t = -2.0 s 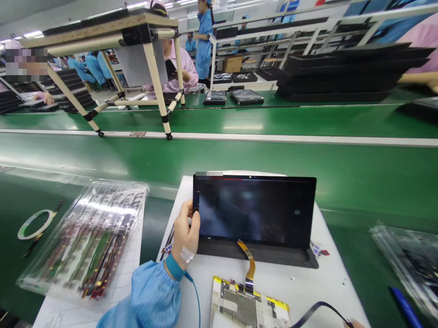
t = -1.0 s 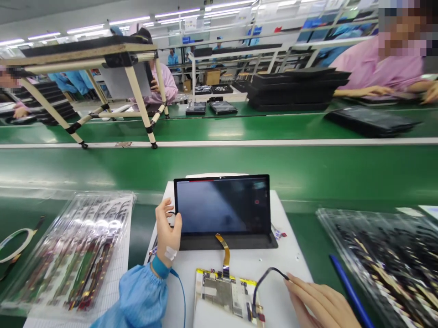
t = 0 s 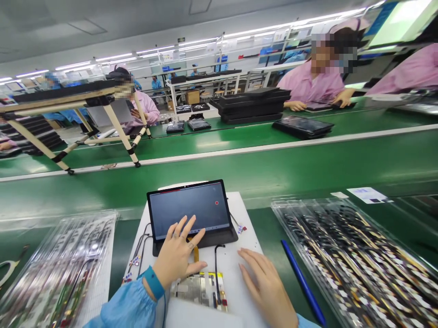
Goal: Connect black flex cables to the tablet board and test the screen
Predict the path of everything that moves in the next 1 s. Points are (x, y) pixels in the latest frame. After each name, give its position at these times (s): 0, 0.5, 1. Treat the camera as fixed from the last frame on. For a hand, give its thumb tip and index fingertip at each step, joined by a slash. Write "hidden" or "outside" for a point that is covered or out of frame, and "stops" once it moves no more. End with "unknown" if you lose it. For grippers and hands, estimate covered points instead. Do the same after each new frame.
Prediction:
white foam sheet: (202, 315) (202, 315) outside
left hand: (207, 263)/(205, 230) (215, 259)/(215, 229) outside/(203, 305)
right hand: (244, 265)/(238, 252) (248, 265)/(238, 257) (249, 268)/(237, 262)

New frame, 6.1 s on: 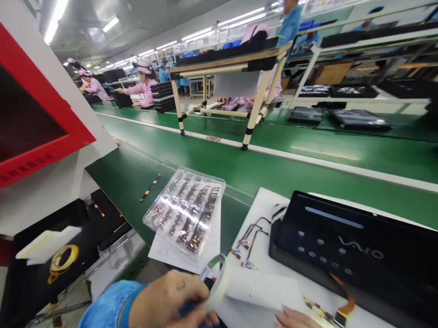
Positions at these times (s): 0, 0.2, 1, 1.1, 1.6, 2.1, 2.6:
white tape roll: (214, 282) (243, 310) (257, 297) (259, 299) (260, 293) (252, 284) (254, 283)
left hand: (196, 299)/(200, 299) outside outside/(280, 325) outside/(277, 321) outside/(290, 311) (267, 309)/(276, 287) (271, 309)/(280, 294)

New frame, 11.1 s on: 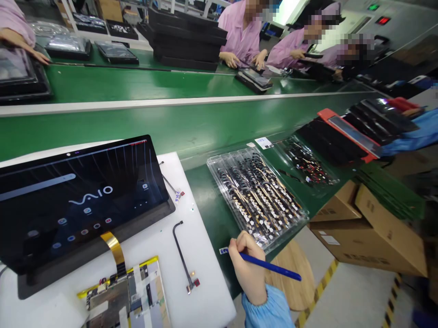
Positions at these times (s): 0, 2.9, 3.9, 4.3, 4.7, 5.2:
blue pen: (270, 266) (292, 319) (225, 229) stops
small white tape label: (224, 250) (224, 250) (223, 254) (199, 284) (188, 284) (189, 279)
right hand: (234, 237)/(244, 256) (229, 304)/(218, 287) (235, 250)/(229, 253) (212, 272)/(208, 277) (194, 265)/(191, 277) (198, 262)/(194, 270)

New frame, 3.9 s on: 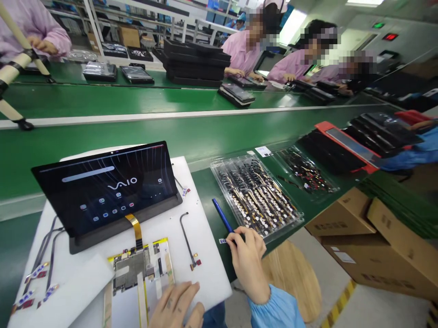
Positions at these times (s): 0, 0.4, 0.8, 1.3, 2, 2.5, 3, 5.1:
small white tape label: (223, 241) (202, 261) (193, 261) (193, 258) (193, 260) (192, 260) (192, 260) hidden
left hand: (192, 302)/(196, 304) (186, 302)/(195, 300) (189, 297)/(196, 294) (198, 294)/(197, 286) (197, 293)/(199, 277) (200, 290)/(199, 271) (196, 297)/(198, 277) unknown
right hand: (233, 237)/(228, 241) (213, 251)/(209, 256) (198, 246)/(196, 256) (201, 245)/(198, 251) (201, 245)/(196, 254) (201, 250)/(195, 253) (206, 264)/(196, 266) (258, 215)/(260, 211)

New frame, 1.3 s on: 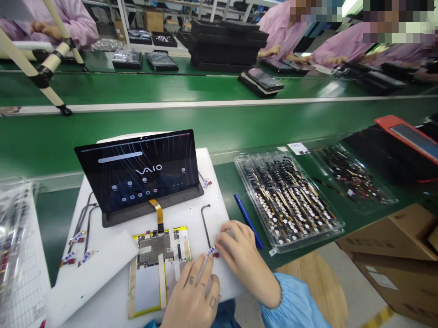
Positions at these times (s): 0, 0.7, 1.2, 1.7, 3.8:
left hand: (218, 285)/(215, 278) (215, 284)/(217, 270) (219, 282)/(218, 264) (214, 288)/(216, 269) unknown
right hand: (221, 239)/(217, 245) (221, 240)/(216, 247) (223, 244)/(214, 245) (226, 258)/(215, 259) (287, 218)/(290, 214)

